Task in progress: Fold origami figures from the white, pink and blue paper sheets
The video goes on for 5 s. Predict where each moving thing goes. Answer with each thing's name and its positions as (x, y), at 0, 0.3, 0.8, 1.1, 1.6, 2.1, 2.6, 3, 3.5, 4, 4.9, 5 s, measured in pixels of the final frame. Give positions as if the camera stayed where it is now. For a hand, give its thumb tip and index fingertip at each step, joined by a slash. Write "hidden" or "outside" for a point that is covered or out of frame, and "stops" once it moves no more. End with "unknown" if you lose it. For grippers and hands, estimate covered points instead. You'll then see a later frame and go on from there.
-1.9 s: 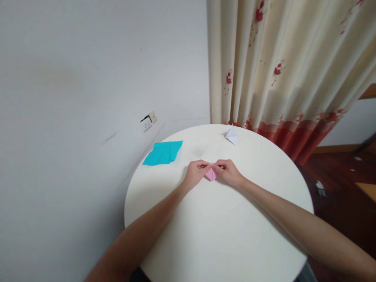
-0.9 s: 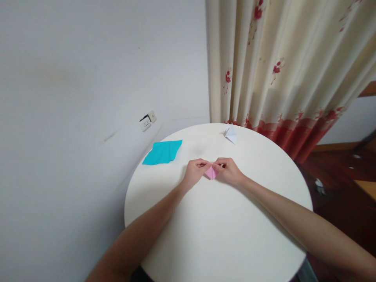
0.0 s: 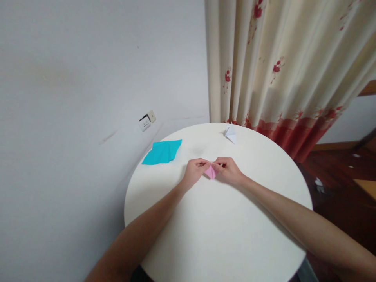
pink origami paper boat: (211, 172) (211, 172) (211, 172) (211, 172) (211, 173) (213, 165) (211, 157) (211, 154) (212, 158) (207, 164) stops
left hand: (211, 163)/(211, 165) (212, 164)/(211, 166) (211, 164)/(210, 166) (211, 164)/(210, 166) (212, 165)/(211, 167) (206, 159)/(206, 160) (199, 154)/(198, 154) (197, 153)/(196, 154) (201, 156)/(200, 156) (201, 156)/(202, 158) (207, 168)/(206, 156) (206, 168)/(206, 156)
right hand: (214, 165)/(214, 171) (213, 165)/(214, 172) (213, 165)/(214, 173) (214, 165)/(212, 169) (214, 164)/(213, 168) (220, 156)/(219, 159) (225, 151)/(224, 153) (228, 150)/(227, 152) (222, 152)/(222, 149) (219, 159)/(217, 160) (212, 172)/(208, 168) (212, 171)/(210, 169)

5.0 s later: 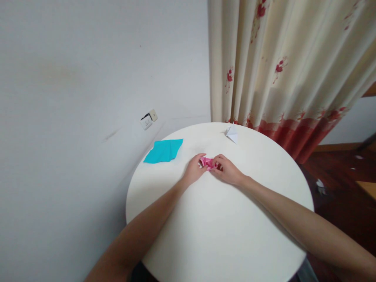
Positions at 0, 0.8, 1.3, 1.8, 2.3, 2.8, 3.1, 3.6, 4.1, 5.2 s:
pink origami paper boat: (209, 164) (211, 165) (210, 165) (210, 165) (210, 164) (211, 164) (210, 166) (210, 165) (210, 166) (248, 129)
left hand: (207, 167)/(207, 155) (207, 165)/(209, 163) (207, 169)/(209, 170) (206, 166)/(209, 168) (207, 167)/(210, 167) (207, 166)/(210, 166) (201, 166)/(210, 167) (197, 158)/(202, 153) (202, 159)/(204, 155) (200, 156)/(202, 153)
right hand: (213, 170)/(212, 168) (217, 169)/(216, 170) (217, 168)/(214, 169) (215, 170)/(215, 167) (214, 167)/(213, 169) (215, 167)/(214, 166) (215, 170)/(214, 168) (219, 161)/(218, 162) (216, 170)/(216, 170) (252, 131)/(251, 132)

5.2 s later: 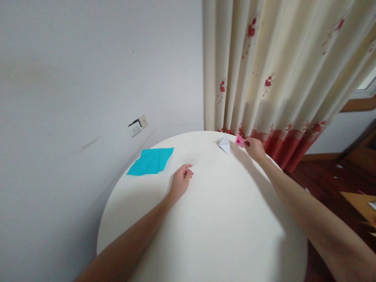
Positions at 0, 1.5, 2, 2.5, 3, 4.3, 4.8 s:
blue paper sheet: (151, 161) (163, 162) (201, 179) (200, 181) (204, 185) (203, 189) (207, 193)
left hand: (191, 171)/(193, 167) (158, 169)/(158, 164) (190, 176)/(191, 168) (197, 184)/(196, 170) (206, 188)/(206, 176) (187, 174)/(183, 166) (196, 186)/(194, 171)
right hand: (245, 144)/(243, 145) (211, 177)/(213, 184) (219, 171)/(219, 175) (214, 172)/(213, 165) (208, 186)/(206, 175) (210, 178)/(212, 166) (214, 177)/(217, 164)

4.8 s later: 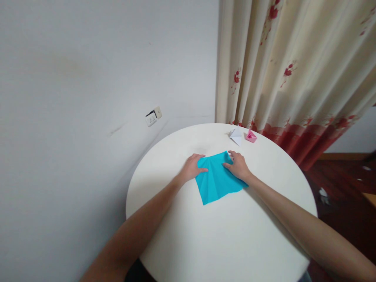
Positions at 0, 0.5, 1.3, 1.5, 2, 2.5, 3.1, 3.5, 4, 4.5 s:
blue paper sheet: (217, 177) (215, 177) (221, 182) (221, 186) (221, 188) (224, 183) (220, 179) (218, 176) (217, 172) (214, 170)
left hand: (207, 170)/(205, 157) (201, 153)/(201, 147) (206, 152)/(205, 141) (205, 151)/(209, 147) (210, 158)/(206, 165) (212, 162)/(214, 166) (211, 167)/(215, 159) (212, 178)/(217, 170) (218, 175)/(215, 163) (206, 167)/(206, 158)
right hand: (224, 163)/(228, 152) (222, 157)/(225, 147) (219, 164)/(212, 163) (218, 169)/(210, 167) (215, 172)/(212, 167) (219, 169)/(223, 171) (222, 169)/(220, 167) (219, 166)/(219, 165) (220, 163)/(218, 162) (216, 171)/(219, 160)

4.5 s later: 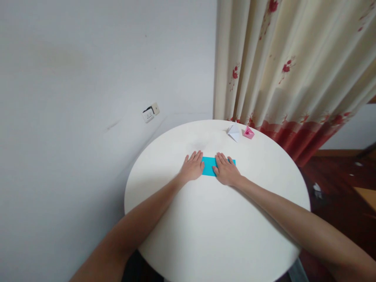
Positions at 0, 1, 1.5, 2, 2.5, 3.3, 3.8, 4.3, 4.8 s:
left hand: (204, 163)/(204, 154) (212, 167)/(212, 156) stops

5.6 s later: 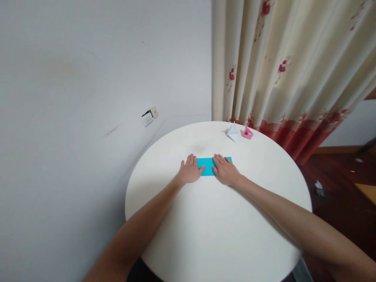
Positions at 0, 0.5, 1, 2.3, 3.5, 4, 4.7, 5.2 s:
left hand: (203, 166)/(196, 158) (209, 170)/(211, 160) (212, 170)/(212, 159) stops
right hand: (213, 168)/(213, 158) (214, 168)/(213, 158) (214, 168)/(211, 157) (214, 169)/(212, 158) (213, 167)/(212, 157) (219, 163)/(226, 154) (213, 168)/(213, 158) (214, 167)/(213, 157)

